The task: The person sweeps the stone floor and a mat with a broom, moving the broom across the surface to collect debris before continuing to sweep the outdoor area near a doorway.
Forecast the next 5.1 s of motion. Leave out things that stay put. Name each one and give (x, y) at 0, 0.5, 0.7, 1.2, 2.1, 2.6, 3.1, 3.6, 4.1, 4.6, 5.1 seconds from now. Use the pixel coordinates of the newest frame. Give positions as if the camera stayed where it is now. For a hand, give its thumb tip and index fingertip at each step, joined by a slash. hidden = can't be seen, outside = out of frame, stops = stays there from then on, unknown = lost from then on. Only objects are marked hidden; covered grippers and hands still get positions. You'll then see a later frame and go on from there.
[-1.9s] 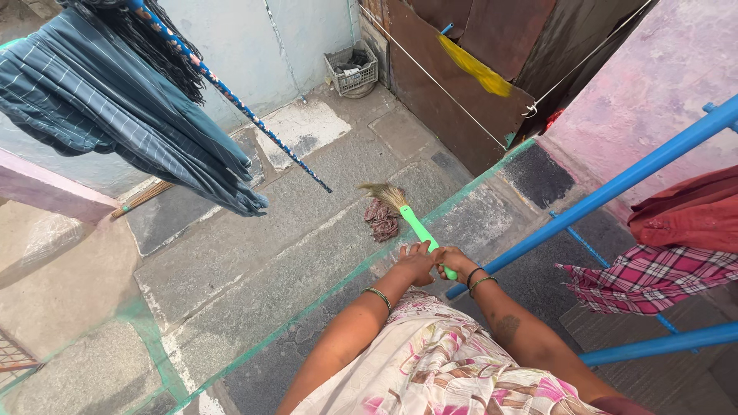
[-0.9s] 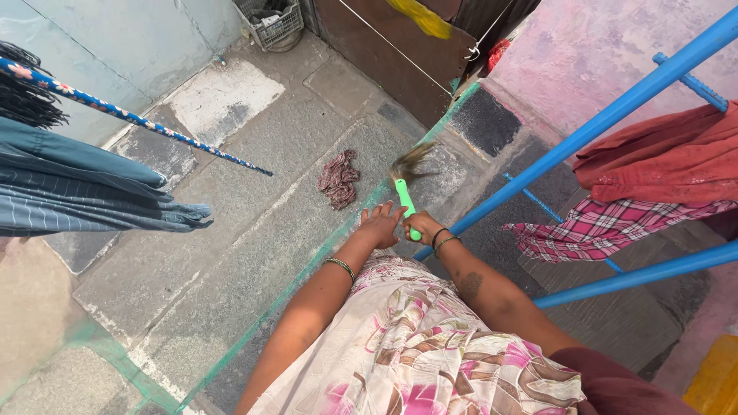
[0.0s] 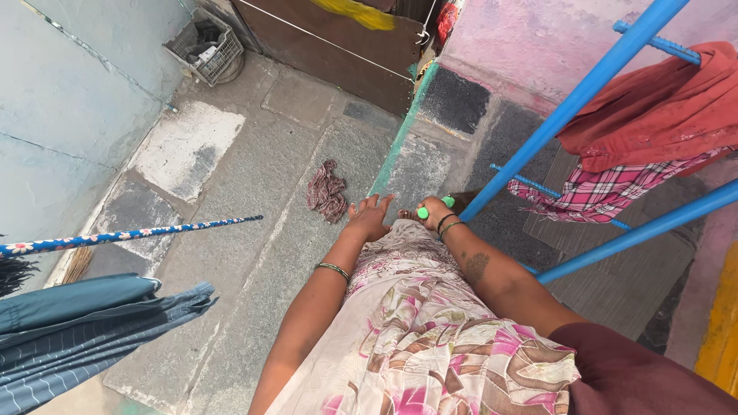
grass broom with green handle: (447, 202) (420, 109) (467, 91) (495, 128) (462, 86) (399, 179) (373, 196) (420, 241) (393, 267) (465, 275) (403, 379)
left hand: (391, 231)/(391, 194) (420, 183)/(433, 150) (432, 165)/(450, 133) (453, 145)/(473, 117) (432, 164)/(442, 128) (408, 226)/(411, 190) (429, 269)/(431, 226) (435, 284)/(432, 240) (475, 310)/(469, 270) (470, 355)/(457, 314) outside/(443, 380)
right hand: (418, 201)/(418, 202) (422, 156)/(428, 146) (440, 139)/(452, 134) (463, 122)/(464, 123) (445, 121)/(449, 120) (397, 208)/(397, 208) (409, 229)/(408, 234) (409, 255)/(413, 259) (437, 290)/(436, 297) (448, 298)/(450, 296) (425, 380)/(432, 384)

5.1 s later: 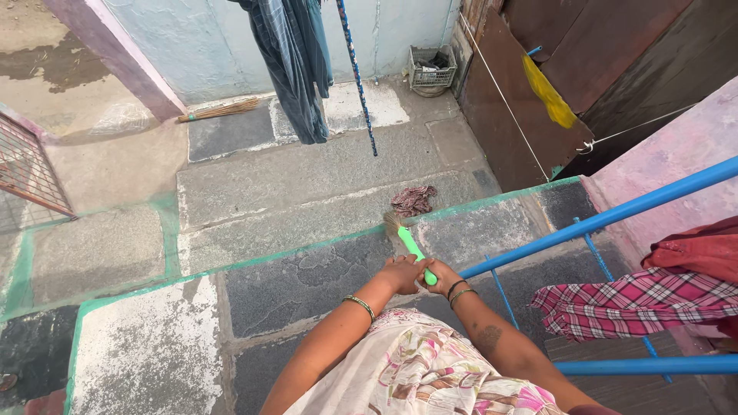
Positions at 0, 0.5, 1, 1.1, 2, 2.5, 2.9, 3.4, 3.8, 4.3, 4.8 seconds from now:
grass broom with green handle: (406, 236) (400, 267) (344, 309) (319, 304) (382, 345) (349, 326) (410, 391) outside outside outside outside
left hand: (415, 294)/(430, 260) (365, 342)/(380, 302) (365, 360)/(380, 316) (362, 363)/(379, 319) (371, 375)/(385, 333) outside/(394, 377) outside outside outside outside outside
right hand: (415, 256)/(420, 258) (380, 298)/(383, 300) (347, 329)/(345, 335) (345, 328)/(339, 339) (360, 346)/(361, 350) (381, 377)/(379, 381) (387, 410)/(385, 409) outside outside outside outside

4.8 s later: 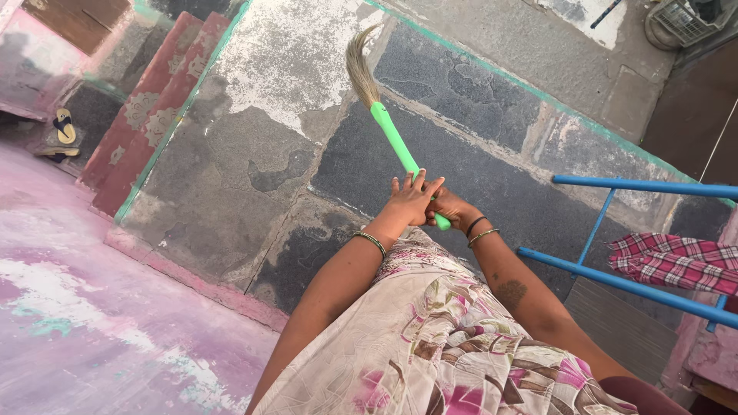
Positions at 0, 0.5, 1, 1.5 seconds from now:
grass broom with green handle: (382, 118) (365, 187) (414, 91) (273, 162)
left hand: (428, 221)/(440, 179) (422, 179)/(421, 140) (402, 173)/(407, 136) (350, 173)/(347, 138)
right hand: (420, 205)/(416, 194) (435, 186)/(430, 188) (427, 141)/(419, 137) (351, 170)/(347, 162)

